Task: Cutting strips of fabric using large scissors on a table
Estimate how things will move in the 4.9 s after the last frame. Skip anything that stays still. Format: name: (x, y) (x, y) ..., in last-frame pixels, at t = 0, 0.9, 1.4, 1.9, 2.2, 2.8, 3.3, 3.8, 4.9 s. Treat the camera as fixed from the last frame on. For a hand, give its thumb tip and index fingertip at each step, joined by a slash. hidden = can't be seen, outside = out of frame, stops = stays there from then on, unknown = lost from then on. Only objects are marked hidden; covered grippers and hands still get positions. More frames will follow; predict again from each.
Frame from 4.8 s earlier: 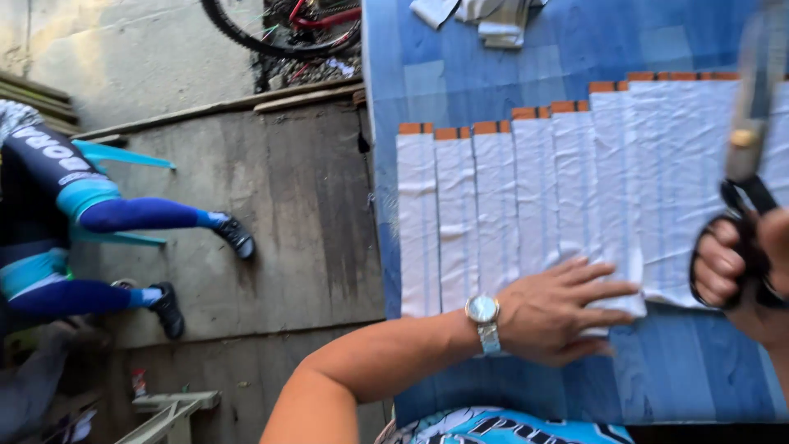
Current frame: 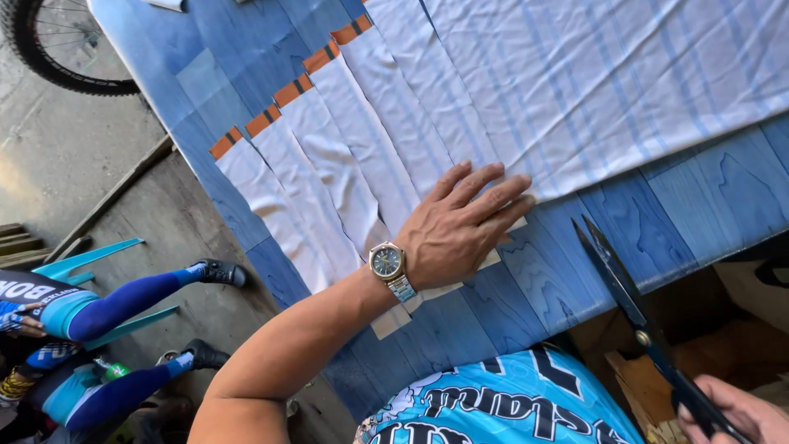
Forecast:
large black scissors: (644, 338) (622, 297) (625, 289) (627, 281) (625, 279) (627, 281) (627, 280) (622, 283) (626, 308)
bunch of white strips with orange ends: (364, 179) (364, 179) (377, 181) (377, 185) (377, 187) (375, 183) stops
left hand: (511, 232)/(532, 197) (512, 231)/(531, 205) (353, 257)/(331, 204) (330, 265)/(305, 217) (336, 272)/(314, 217) (342, 262)/(322, 227) (430, 249)/(419, 186) (438, 239)/(428, 181) (517, 214)/(533, 187)
right hand: (694, 425)/(676, 412) (653, 381)/(644, 370) unknown

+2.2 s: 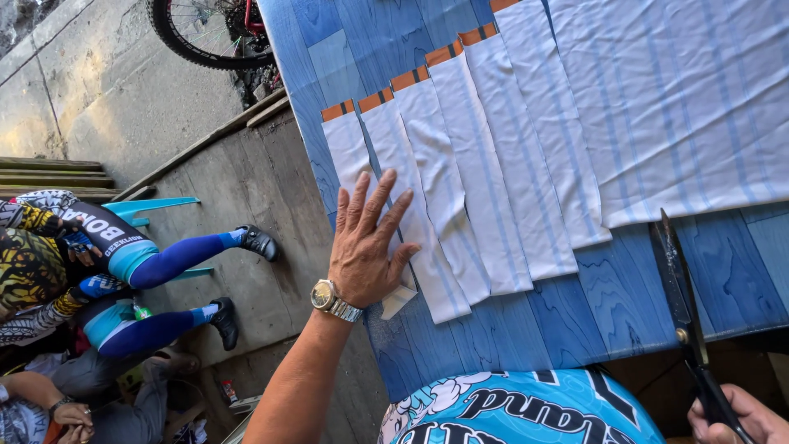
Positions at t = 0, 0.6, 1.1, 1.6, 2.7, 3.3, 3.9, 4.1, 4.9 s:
large black scissors: (684, 334) (684, 337) (684, 337) (679, 339) (685, 360) (666, 331) (675, 331) (669, 310) (673, 286)
left hand: (418, 247)/(409, 193) (424, 240)/(414, 203) (516, 243)/(519, 181) (520, 238)/(523, 181) (604, 230)/(628, 206) (589, 238)/(624, 219) (578, 243)/(623, 219) (574, 242)/(622, 219) (585, 239)/(621, 222)
right hand: (704, 427)/(692, 410) (703, 429)/(692, 413) (703, 426)/(691, 412) (697, 427)/(687, 414) outside (665, 417)/(672, 406) (669, 405)/(682, 417) (667, 384)/(673, 394) (671, 361)/(678, 377)

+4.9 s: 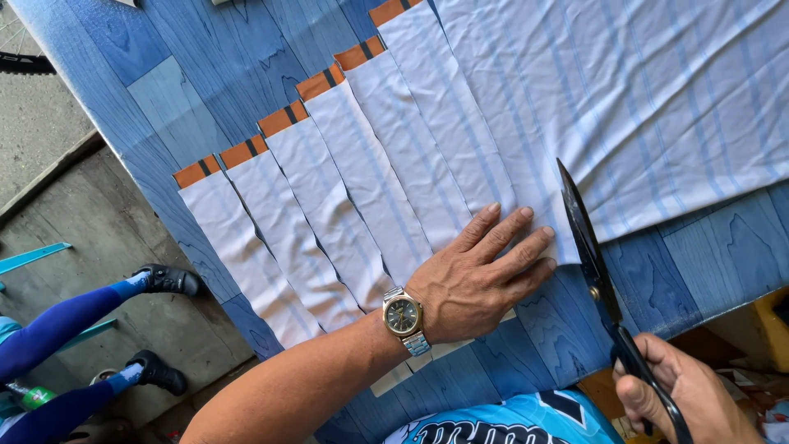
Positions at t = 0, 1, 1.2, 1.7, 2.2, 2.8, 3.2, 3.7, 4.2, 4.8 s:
large black scissors: (599, 291) (586, 236) (587, 234) (578, 190) (578, 186) (567, 149) (560, 140) (551, 112) (535, 76) (526, 73)
left hand: (518, 284)/(551, 264) (518, 286)/(546, 265) (516, 287)/(546, 266) (517, 289)/(544, 265) (516, 283)/(544, 264) (516, 288)/(545, 265) (516, 289)/(545, 267) (515, 293)/(545, 268) (516, 296)/(546, 271) (516, 301)/(548, 275)
right hand: (610, 374)/(617, 381) (601, 312)/(611, 329) (606, 309)/(620, 331) (601, 264)/(601, 285) (586, 262)/(610, 283) (583, 225)/(596, 244) (582, 210)/(595, 239) (564, 182)/(578, 204) (562, 134)/(571, 179) (545, 133)/(568, 173)

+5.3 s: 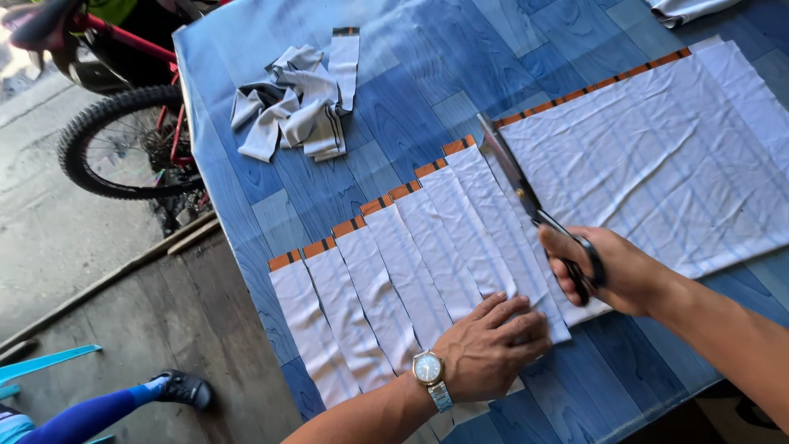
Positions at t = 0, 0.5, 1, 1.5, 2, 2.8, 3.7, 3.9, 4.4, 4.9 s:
large black scissors: (524, 194) (586, 308) (637, 402) (633, 397) (625, 369) (618, 339) (606, 307) (602, 296) (591, 266) (583, 248)
left hand: (528, 358)/(550, 342) (555, 341)/(574, 309) (556, 348)/(574, 313) (555, 345)/(572, 312) (557, 345)/(572, 313) (557, 335)/(569, 313) (544, 330)/(566, 310) stops

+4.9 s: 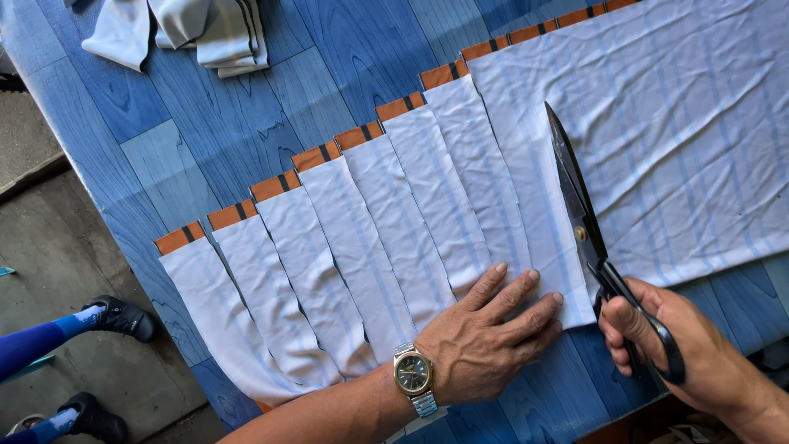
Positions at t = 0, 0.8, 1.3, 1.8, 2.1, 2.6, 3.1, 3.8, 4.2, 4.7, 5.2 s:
large black scissors: (584, 233) (576, 209) (567, 179) (559, 143) (558, 143) (569, 98) (621, 211) (660, 299) (705, 293) (714, 273) (729, 278)
bunch of white strips with orange ends: (360, 257) (360, 257) (360, 257) (360, 257) (360, 257) (360, 257) (360, 257) (416, 264) (421, 256) (412, 264) (411, 274)
left hand: (526, 349)/(557, 326) (525, 347)/(556, 328) (524, 350)/(553, 327) (524, 352)/(554, 329) (522, 354)/(554, 326) (535, 364)/(555, 337) (461, 428)/outside (297, 235)/(194, 171) (317, 231)/(262, 168) (467, 297)/(451, 217) (399, 260)/(362, 185)
right hand: (607, 306)/(616, 331) (596, 277)/(608, 304) (584, 241)/(598, 266) (584, 198)/(592, 236) (577, 200)/(596, 231) (613, 150)/(594, 192) unknown

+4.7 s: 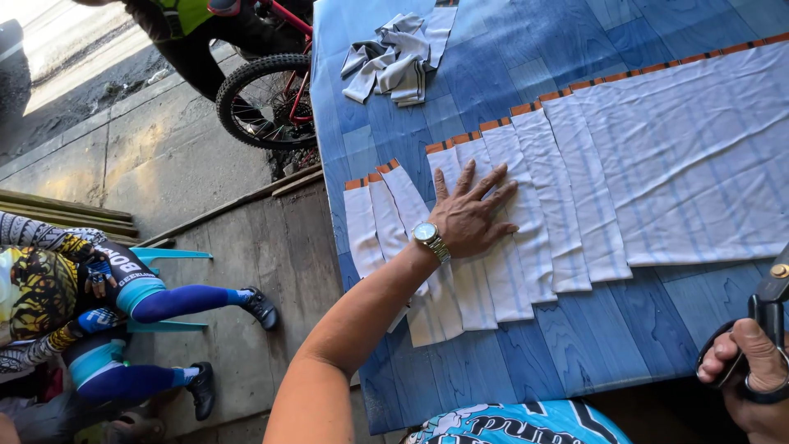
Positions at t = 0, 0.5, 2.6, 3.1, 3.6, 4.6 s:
large black scissors: (774, 281) (778, 275) hidden hidden hidden outside
bunch of white strips with orange ends: (487, 228) (485, 230) (481, 223) (481, 223) (481, 223) (457, 243)
pile of white and grey fabric scraps: (397, 59) (397, 59) (407, 50) (418, 60) (313, 224) (430, 196)
crumpled pale fabric piece: outside outside outside (720, 165) (723, 142) (723, 142)
left hand: (517, 224)/(515, 182) (476, 191)/(462, 151) (452, 47)/(402, 9) (428, 60)/(426, 43) (306, 200)/(320, 195) (457, 200)/(446, 189)

